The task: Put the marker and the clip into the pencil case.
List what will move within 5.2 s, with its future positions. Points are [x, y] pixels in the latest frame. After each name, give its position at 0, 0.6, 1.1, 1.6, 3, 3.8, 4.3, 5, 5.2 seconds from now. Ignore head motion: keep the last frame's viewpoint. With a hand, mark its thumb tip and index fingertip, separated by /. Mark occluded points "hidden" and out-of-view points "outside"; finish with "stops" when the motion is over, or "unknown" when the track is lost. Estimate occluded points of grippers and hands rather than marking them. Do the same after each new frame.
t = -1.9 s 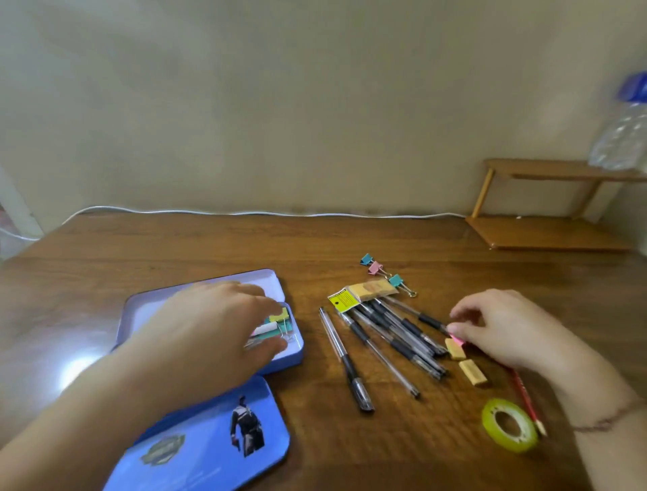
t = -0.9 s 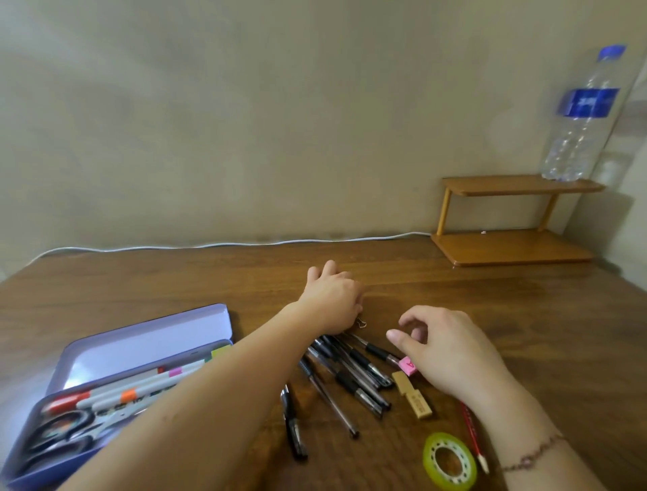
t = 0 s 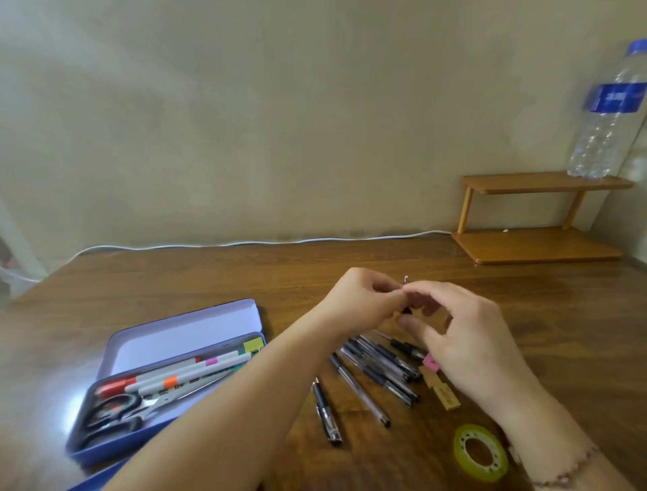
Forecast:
teal binder clip: [406, 286] [320, 334] [248, 375] [251, 382] stops
blue binder clip: [346, 284] [346, 284] [346, 284] [346, 284] [346, 284] [346, 284] [344, 282] [260, 341] [221, 368]
left hand: [410, 296]/[416, 302] [180, 380]/[194, 362] [172, 371]/[186, 354] [178, 382]/[194, 361] [174, 430]/[204, 370] [174, 431]/[205, 369] [175, 425]/[208, 368] [177, 429]/[208, 355] [165, 432]/[190, 335]
right hand: [399, 324]/[396, 284] [276, 376]/[252, 365] [271, 390]/[239, 393] [274, 392]/[246, 385] [251, 336]/[259, 345] [244, 363]/[255, 352] [340, 285]/[346, 271] [234, 368]/[231, 354] [223, 369]/[218, 359]

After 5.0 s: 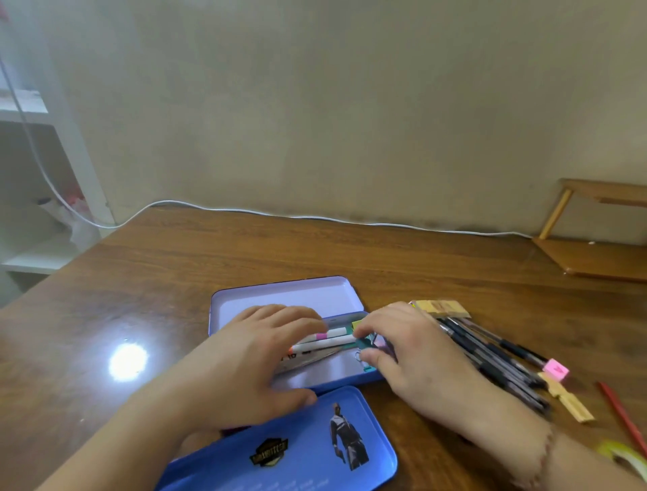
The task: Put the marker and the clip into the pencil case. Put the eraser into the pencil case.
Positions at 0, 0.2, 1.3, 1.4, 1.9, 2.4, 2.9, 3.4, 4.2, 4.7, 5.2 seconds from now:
blue binder clip: [378, 323] [352, 345] [354, 357] stops
wrapped pack of erasers: [441, 308] [441, 308] [441, 308] [429, 315] [431, 285] [337, 368] [334, 368] [320, 381] [302, 365] [286, 373] [310, 358]
left hand: [317, 402]/[336, 331] [306, 403]/[323, 307] [296, 377]/[306, 301] [296, 366]/[304, 300] [310, 338]/[316, 311] [324, 352]/[330, 342] [331, 366]/[333, 346] [341, 391]/[338, 311] [281, 409]/[298, 298] [281, 402]/[299, 299] [275, 356]/[284, 297]
right hand: [358, 347]/[352, 332] [350, 347]/[341, 335] [443, 309]/[430, 281] [442, 308]/[428, 286] [415, 301]/[419, 273] [369, 329]/[354, 312] [349, 367]/[348, 340] [335, 379]/[334, 302] [311, 345]/[298, 349] [291, 383]/[288, 372] [458, 362]/[465, 366]

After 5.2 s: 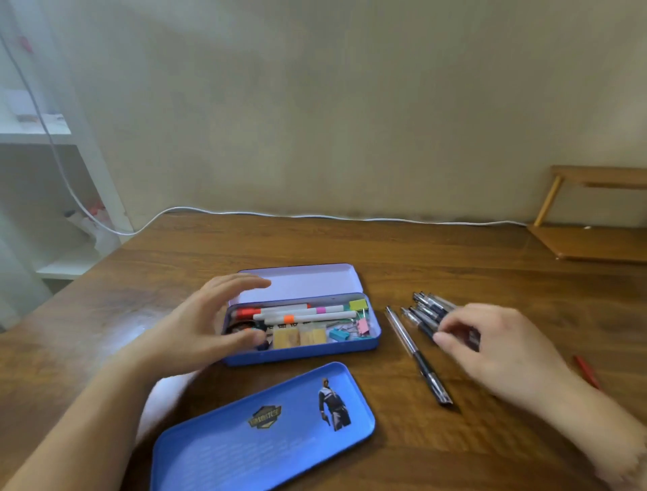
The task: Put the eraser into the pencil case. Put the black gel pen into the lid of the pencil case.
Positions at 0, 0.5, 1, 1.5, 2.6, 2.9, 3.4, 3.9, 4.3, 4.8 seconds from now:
blue pencil case tray lid: [263, 426] [272, 437] [424, 432] [425, 433] [425, 439] stops
black gel pen: [418, 355] [433, 331] [426, 405] [418, 395] [409, 393] stops
black gel pen: [423, 327] [423, 327] [423, 327] [423, 327] [421, 410] [392, 413] [392, 408] [407, 405] stops
black gel pen: [430, 321] [430, 321] [430, 321] [430, 321] [430, 321] [430, 321] [430, 321] [430, 321] [465, 344] [434, 332]
left hand: [265, 335]/[274, 285] [249, 412]/[253, 410] [385, 379]/[393, 381] [391, 405]/[398, 393] [360, 361]/[382, 370] [373, 393]/[384, 384] [370, 419]/[385, 397] [369, 412]/[392, 398] [367, 414]/[378, 405] [356, 296]/[353, 312]
right hand: [431, 338]/[437, 341] [453, 341]/[471, 367] [457, 400]/[446, 375] [442, 366]/[443, 360] [434, 426]/[437, 414] [409, 435]/[417, 420] [411, 416]/[412, 413] [479, 354]/[490, 358] [468, 357]/[486, 360] [462, 346]/[455, 339]

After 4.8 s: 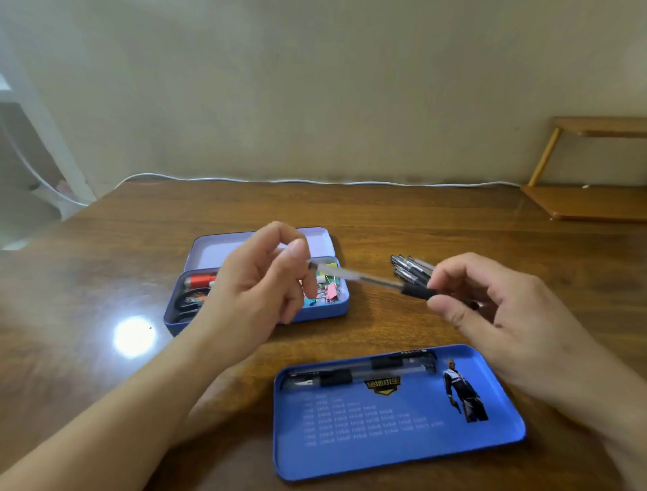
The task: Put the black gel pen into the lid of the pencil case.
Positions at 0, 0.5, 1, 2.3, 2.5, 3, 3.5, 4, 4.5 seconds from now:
black gel pen: [394, 285] [390, 338] [371, 380] [358, 381] stops
black gel pen: [410, 275] [410, 275] [410, 275] [368, 394] [363, 400] [361, 394] stops
black gel pen: [413, 269] [413, 269] [413, 269] [413, 269] [413, 269] [413, 269] [413, 269] [437, 288] [341, 279]
left hand: [308, 249]/[308, 270] [349, 328]/[344, 328] [345, 396]/[350, 378] [323, 290]/[322, 295] [334, 370]/[328, 360] [330, 400]/[324, 378] [340, 408]/[326, 381] [350, 322]/[335, 331] [360, 289]/[369, 293]
right hand: [433, 304]/[427, 297] [418, 342]/[428, 340] [398, 382]/[395, 375] [410, 393]/[408, 391] [400, 402]/[406, 399] [393, 401]/[394, 392] [463, 308]/[480, 316] [452, 300]/[473, 318] [375, 335]/[373, 317]

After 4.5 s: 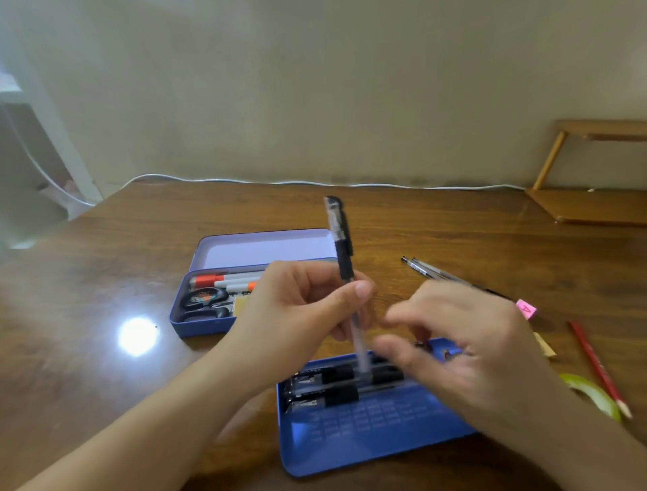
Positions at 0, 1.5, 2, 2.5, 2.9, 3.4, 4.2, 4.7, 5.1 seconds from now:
black gel pen: [348, 278] [378, 397] [367, 404] stops
black gel pen: [427, 270] [427, 270] [438, 271] [358, 381] [361, 331] [356, 415] [376, 409] [366, 409] [366, 409]
black gel pen: [460, 281] [460, 281] [460, 281] [460, 281] [460, 281] [460, 281] [464, 285] [444, 302] [370, 432]
left hand: [364, 290]/[374, 293] [361, 411]/[354, 389] [332, 266]/[334, 285] [375, 334]/[390, 270] [336, 264]/[339, 276] [347, 370]/[336, 360] [359, 439]/[351, 391] [332, 324]/[331, 334] [332, 364]/[335, 356]
right hand: [380, 335]/[378, 318] [437, 324]/[445, 319] [476, 277]/[476, 267] [397, 329]/[384, 275] [403, 368]/[382, 346] [385, 429]/[390, 405] [476, 291]/[482, 283] [477, 345]/[476, 315] [408, 433]/[403, 413]

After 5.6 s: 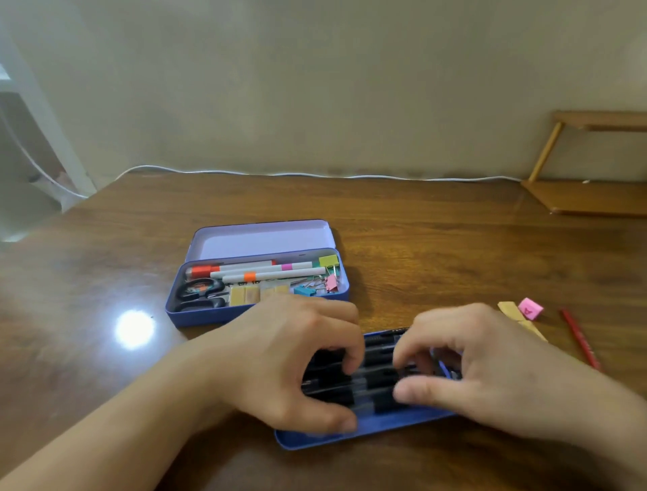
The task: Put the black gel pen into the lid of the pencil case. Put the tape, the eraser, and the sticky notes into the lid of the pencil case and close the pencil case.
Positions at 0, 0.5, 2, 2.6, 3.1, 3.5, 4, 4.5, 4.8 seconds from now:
blue pencil case tray lid: [382, 390] [399, 380] [398, 360] [381, 366] stops
black gel pen: [372, 404] [362, 388] stops
yellow-green tape roll: [576, 385] [576, 385] [576, 385] [539, 381] [441, 338] stops
small tan eraser: [533, 330] [533, 330] [533, 330] [533, 330] [533, 330] [533, 330] [529, 331] [487, 313] [465, 327]
left hand: [361, 427]/[355, 371] [359, 468]/[396, 357] [390, 409]/[382, 318] [363, 428]/[380, 333] [359, 434]/[386, 330] [357, 429]/[378, 332] [360, 429]/[379, 335] stops
right hand: [397, 405]/[391, 369] [527, 305]/[532, 291] [472, 293]/[476, 295] [511, 408]/[502, 343] [432, 370]/[417, 319] [495, 321]/[482, 299] [515, 349]/[531, 325] [472, 327]/[465, 299] [447, 334]/[443, 322]

